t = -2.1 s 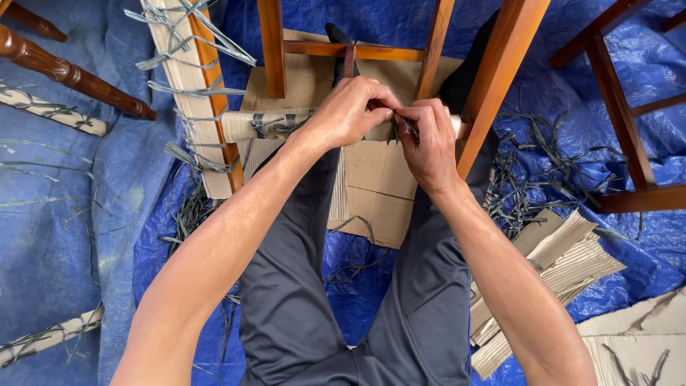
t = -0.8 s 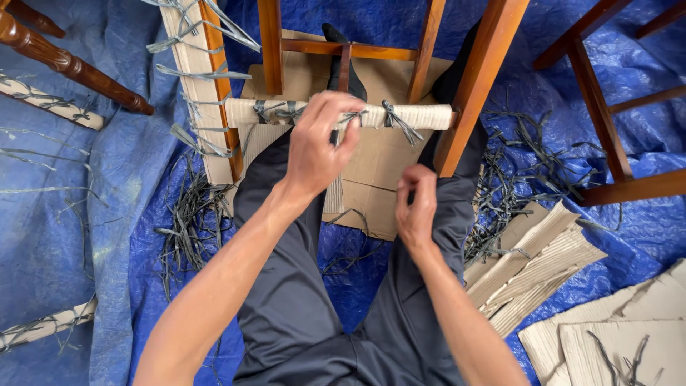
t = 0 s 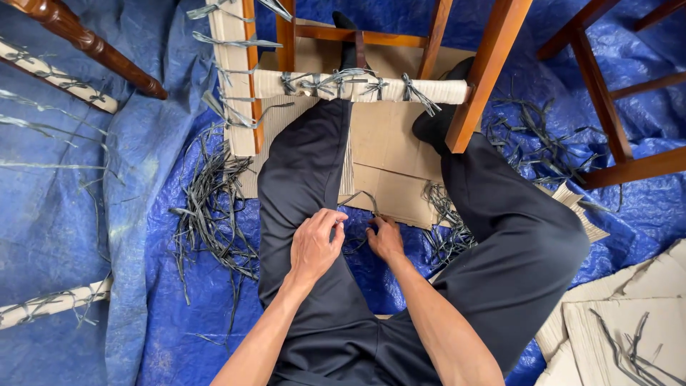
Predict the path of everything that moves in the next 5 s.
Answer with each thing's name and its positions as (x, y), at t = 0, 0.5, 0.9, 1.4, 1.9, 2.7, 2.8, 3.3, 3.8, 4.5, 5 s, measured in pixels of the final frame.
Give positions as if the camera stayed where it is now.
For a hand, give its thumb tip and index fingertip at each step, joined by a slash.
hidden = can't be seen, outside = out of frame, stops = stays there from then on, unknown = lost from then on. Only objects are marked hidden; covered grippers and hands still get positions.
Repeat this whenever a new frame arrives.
grey plastic tie string: (370, 199) (376, 191) (406, 154) (423, 103) (422, 92) (433, 43) (440, 42) (443, 58) (435, 46) (433, 63) (446, 48)
left hand: (340, 223)/(341, 218) (346, 211)/(348, 205) (381, 115)/(384, 107) (410, 88)/(416, 60) (432, 65)/(416, 75) (439, 48)/(431, 47) (441, 61)/(433, 56) (425, 84)/(423, 79) (435, 60)/(420, 60) (443, 43)/(423, 51) (448, 58)/(436, 57)
right hand: (366, 230)/(368, 222) (377, 190)/(376, 188) (415, 128)/(407, 124) (422, 101)/(421, 95) (433, 84)/(420, 93) (451, 77)/(442, 99) (462, 70)/(453, 89) (440, 15)/(429, 33) (468, 84)/(452, 84) (418, 111)/(409, 121) (447, 83)/(453, 79)

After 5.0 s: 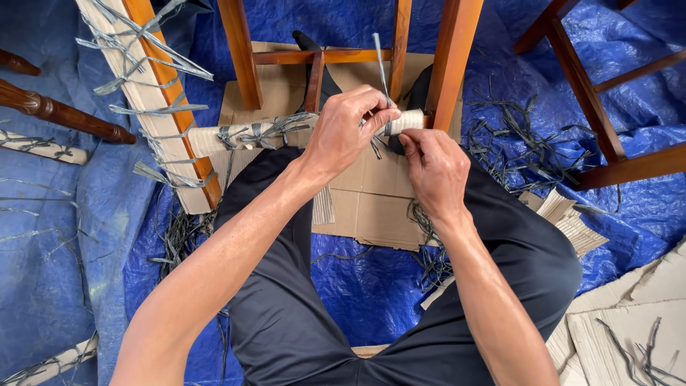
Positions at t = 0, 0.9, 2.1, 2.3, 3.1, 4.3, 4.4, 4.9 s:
grey plastic tie string: (388, 116) (402, 97) (405, 112) (403, 121) (395, 130) (402, 123) (401, 119) (395, 115)
left hand: (398, 115)/(386, 113) (399, 69)/(406, 66) (393, 148)/(391, 139) (370, 97)/(383, 91) (399, 108)/(393, 114) (392, 113)/(389, 109) (389, 108)/(388, 105) (399, 113)/(401, 105)
right hand: (402, 138)/(408, 134) (393, 114)/(388, 124) (394, 118)/(388, 127) (392, 123)/(390, 128) (404, 123)/(403, 120) (408, 116)/(411, 122) (407, 115)/(410, 121) (392, 116)/(386, 120)

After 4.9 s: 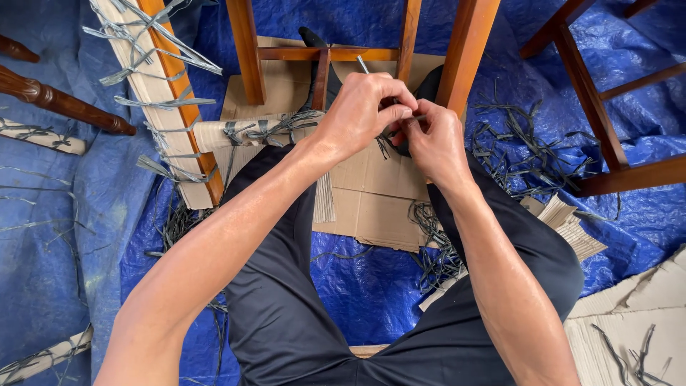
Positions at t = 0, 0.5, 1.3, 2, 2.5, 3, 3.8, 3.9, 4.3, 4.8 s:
grey plastic tie string: (405, 113) (393, 112) (406, 110) (404, 121) (395, 126) (398, 118) stops
left hand: (410, 110)/(412, 102) (396, 75)/(400, 74) (395, 121)/(397, 114) (395, 112)/(397, 108) (385, 103)/(379, 103) (238, 111)/(214, 88) (130, 57)/(149, 70) (131, 56)/(149, 70) (135, 56)/(155, 67) (85, 88)/(47, 63)
right hand: (402, 114)/(396, 118) (397, 116)/(396, 116) (402, 120)/(408, 121) (405, 117)/(416, 114) (400, 145)/(405, 142) (445, 159)/(457, 153) (454, 26)/(463, 29) (454, 29)/(465, 31) (457, 29)/(466, 28) (460, 32)/(467, 30)

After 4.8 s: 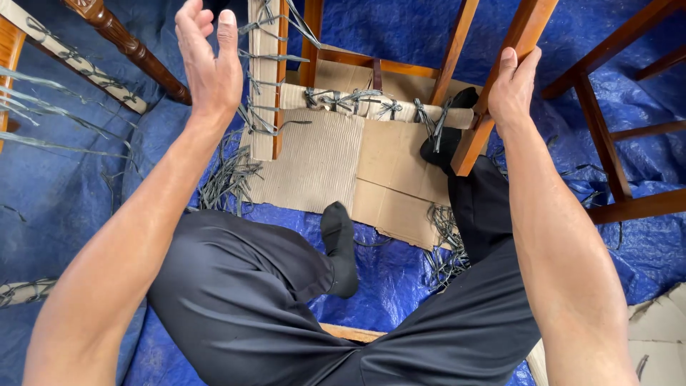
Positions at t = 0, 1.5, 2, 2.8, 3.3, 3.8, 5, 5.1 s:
long folded corrugated cardboard strip: (568, 202) (568, 202) (559, 230) (550, 256) (548, 251) (658, 199) (511, 64) (527, 70)
left hand: (228, 19)/outside (391, 27)/(380, 2) (349, 36)/(346, 7) (396, 65)/(409, 33) (398, 63)/(413, 25) (401, 61)/(406, 20) (513, 78)/(499, 55) (529, 86)/(521, 52)
right hand: (511, 49)/(516, 51) (505, 104)/(503, 111) (562, 116)/(555, 123) (517, 278)/(525, 278) (519, 283)/(520, 287) (593, 270)/(613, 261) (530, 120)/(531, 114) (542, 120)/(543, 113)

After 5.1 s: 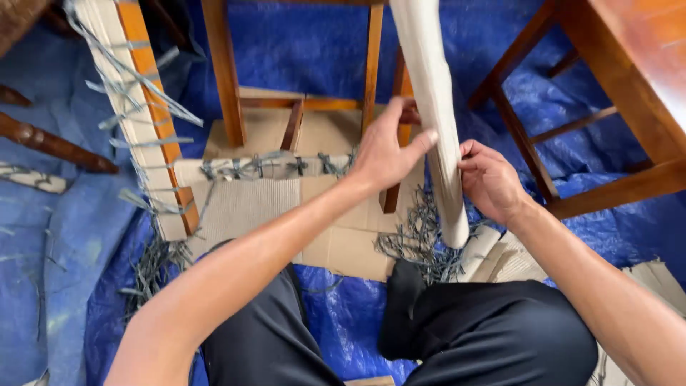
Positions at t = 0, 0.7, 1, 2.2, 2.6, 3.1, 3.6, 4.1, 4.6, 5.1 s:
long folded corrugated cardboard strip: (434, 107) (400, 91) (401, 102) (401, 131) (402, 133) (396, 128) (397, 125) (398, 121) (385, 136) (364, 166)
left hand: (433, 135)/(418, 101) (402, 80)/(388, 81) (408, 69)/(393, 69) (412, 97)/(396, 69) (413, 99)/(397, 70) (406, 87)/(390, 86) (402, 88)/(389, 86) (401, 84)/(391, 83) (383, 100)/(383, 100) (359, 159)/(353, 134)
right hand: (459, 156)/(457, 150) (416, 130)/(424, 123) (398, 124)/(410, 109) (427, 200)/(431, 202) (401, 232)/(406, 230) (397, 220)/(402, 218) (400, 226)/(404, 224) (406, 194)/(409, 179) (382, 186)/(407, 163) (346, 222)/(363, 207)

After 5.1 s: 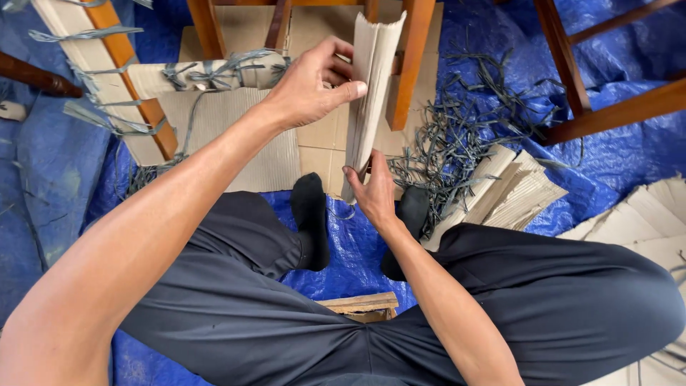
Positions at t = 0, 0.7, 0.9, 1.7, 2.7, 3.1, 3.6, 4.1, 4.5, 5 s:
long folded corrugated cardboard strip: (368, 102) (363, 120) (363, 121) (371, 127) stops
bunch of grey plastic strings: hidden hidden hidden hidden (448, 105) (448, 95) (441, 89) (449, 118) (446, 130) (449, 108)
left hand: (362, 90)/(355, 57) (368, 97)/(369, 44) (375, 92)/(374, 39) (404, 110)/(413, 92) (465, 113)/(463, 129) (465, 100)/(459, 110) (461, 87)/(461, 102) (457, 127)/(448, 145) (461, 142)/(448, 154) (472, 102)/(466, 119)
right hand: (347, 168)/(366, 150) (389, 167)/(405, 155) (441, 146)/(450, 141) (554, 36)/(548, 41) (487, 78)/(495, 57) (490, 80)/(484, 88) (451, 113)/(451, 111) (459, 123)/(446, 121) (462, 123)/(450, 130) (456, 140)/(445, 127)

